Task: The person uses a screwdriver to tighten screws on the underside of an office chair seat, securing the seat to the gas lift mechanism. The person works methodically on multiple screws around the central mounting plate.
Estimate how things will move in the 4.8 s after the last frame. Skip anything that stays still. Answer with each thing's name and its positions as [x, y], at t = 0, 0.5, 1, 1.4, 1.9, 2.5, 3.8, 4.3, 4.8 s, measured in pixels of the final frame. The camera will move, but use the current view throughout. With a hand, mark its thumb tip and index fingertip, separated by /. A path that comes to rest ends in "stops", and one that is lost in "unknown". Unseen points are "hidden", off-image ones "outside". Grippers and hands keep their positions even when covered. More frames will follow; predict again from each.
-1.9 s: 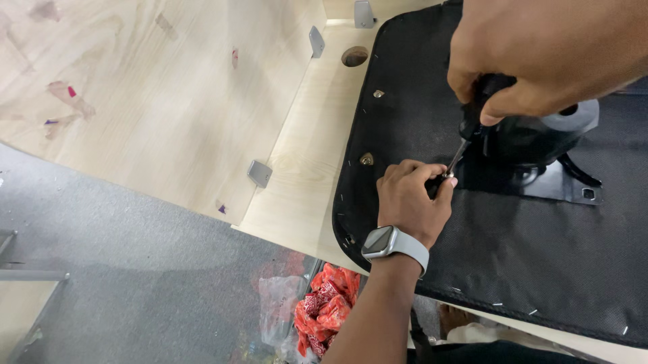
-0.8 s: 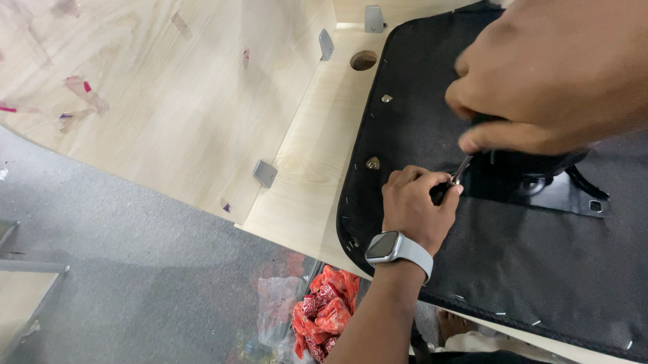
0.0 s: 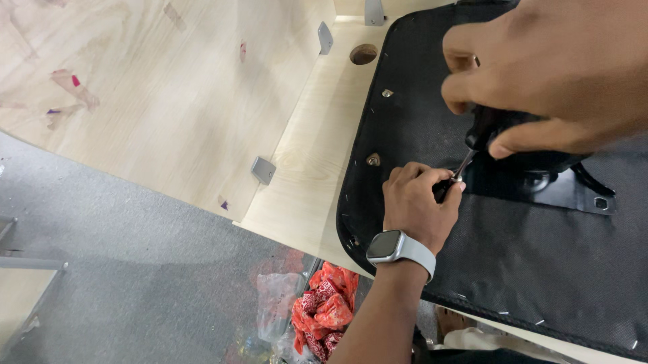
right hand: [496, 137]/[491, 103] [468, 128]/[499, 104] [503, 136]/[488, 114] [480, 120]/[489, 91] [488, 139]/[480, 103] [496, 137]/[482, 123] [528, 126]/[492, 116] [476, 126]/[485, 105] [516, 119]/[484, 103]

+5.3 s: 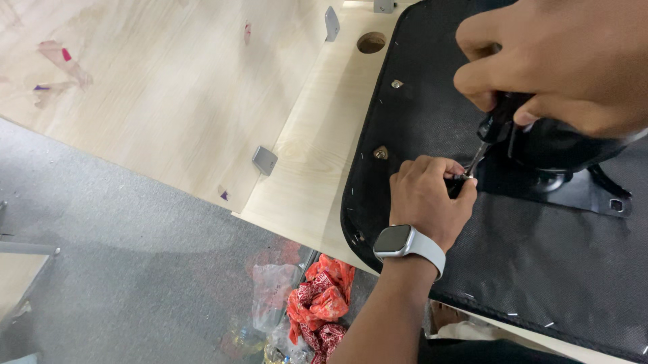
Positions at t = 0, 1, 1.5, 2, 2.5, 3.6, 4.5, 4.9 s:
black-handled screwdriver: [498, 118] [513, 123] [515, 113] [505, 115] [501, 121] [499, 109] [504, 114] [502, 122]
right hand: [525, 128]/[507, 108] [553, 125]/[515, 107] [528, 105]/[509, 87] [525, 108]/[498, 93] [501, 121]/[502, 99] [511, 105]/[506, 76] [509, 121]/[496, 96] [496, 114]/[520, 92]

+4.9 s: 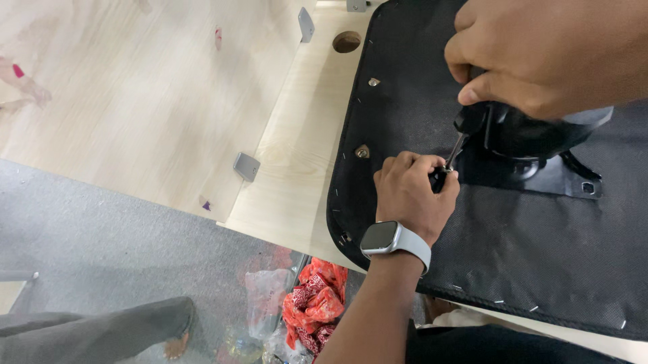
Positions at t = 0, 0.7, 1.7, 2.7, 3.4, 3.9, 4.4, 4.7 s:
black-handled screwdriver: [473, 111] [473, 115] [478, 105] [489, 114] [524, 116] [496, 100] [492, 95] [484, 96]
left hand: [454, 173]/[442, 164] [453, 173]/[442, 165] [447, 183]/[431, 173] [449, 183]/[434, 178] [454, 179]/[437, 174] [456, 177]/[437, 169] [458, 177]/[438, 164] [459, 177]/[439, 163]
right hand: [467, 103]/[487, 81] [457, 114]/[482, 94] [515, 123]/[513, 97] [494, 114]/[570, 101] [561, 122]/[528, 103] [501, 104]/[492, 74] [531, 73]/[515, 69] [505, 72]/[523, 68]

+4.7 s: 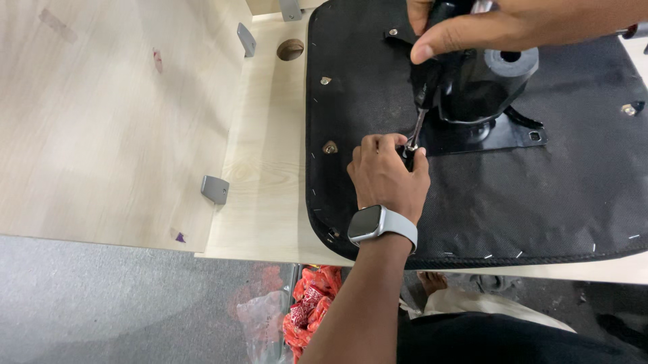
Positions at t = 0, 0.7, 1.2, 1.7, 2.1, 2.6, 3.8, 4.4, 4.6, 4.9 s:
black-handled screwdriver: [429, 73] [446, 72] [450, 74] [444, 70] [433, 77] [430, 70] [414, 99] [419, 74] [419, 81] [419, 95]
right hand: [444, 48]/[458, 43] [447, 62]/[451, 36] [443, 66]/[448, 46] [468, 67]/[451, 53] [426, 61]/[434, 57] [443, 67]/[441, 49] [418, 88]/[445, 56] [442, 75]/[429, 57] [418, 76]/[449, 44] [415, 77]/[439, 53]

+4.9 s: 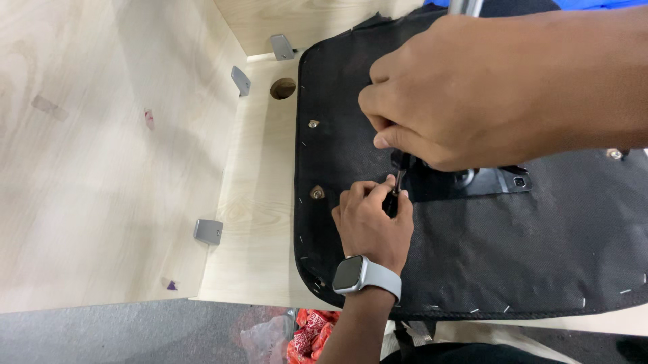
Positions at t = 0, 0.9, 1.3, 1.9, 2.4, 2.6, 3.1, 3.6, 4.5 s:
black-handled screwdriver: [403, 157] [412, 137] [413, 146] [419, 136] [406, 150] [413, 140] [409, 133] [415, 125] [418, 131]
left hand: [403, 195]/[390, 184] [403, 191]/[390, 177] [403, 190]/[390, 176] [404, 189]/[390, 175] [404, 189]/[392, 176] [405, 190]/[393, 177] [405, 190]/[391, 177] [414, 197]/[392, 179] [416, 198]/[388, 178]
right hand: [398, 142]/[419, 117] [451, 132]/[416, 112] [411, 132]/[446, 110] [443, 142]/[426, 130] [398, 148]/[411, 119] [428, 140]/[408, 128] [405, 140]/[400, 126] [441, 112]/[409, 103] [424, 134]/[418, 103]

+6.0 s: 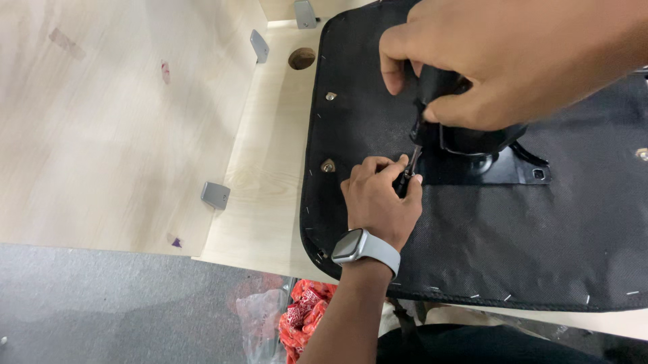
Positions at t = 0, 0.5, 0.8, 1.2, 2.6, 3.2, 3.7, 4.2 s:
black-handled screwdriver: [426, 113] [430, 114] [418, 116] [403, 118] [340, 126] [383, 92] [377, 110] [390, 104]
left hand: [416, 179]/[404, 160] [414, 175]/[406, 158] [415, 176]/[406, 160] [409, 178]/[400, 163] [406, 183]/[392, 184] [403, 182]/[388, 178] [406, 182]/[394, 173] [410, 180]/[398, 177]
right hand: [425, 113]/[408, 76] [438, 121]/[439, 81] [420, 110]/[418, 80] [415, 130]/[415, 82] [349, 138]/[310, 100] [357, 117]/[363, 62] [391, 131]/[344, 68] [401, 116]/[358, 54]

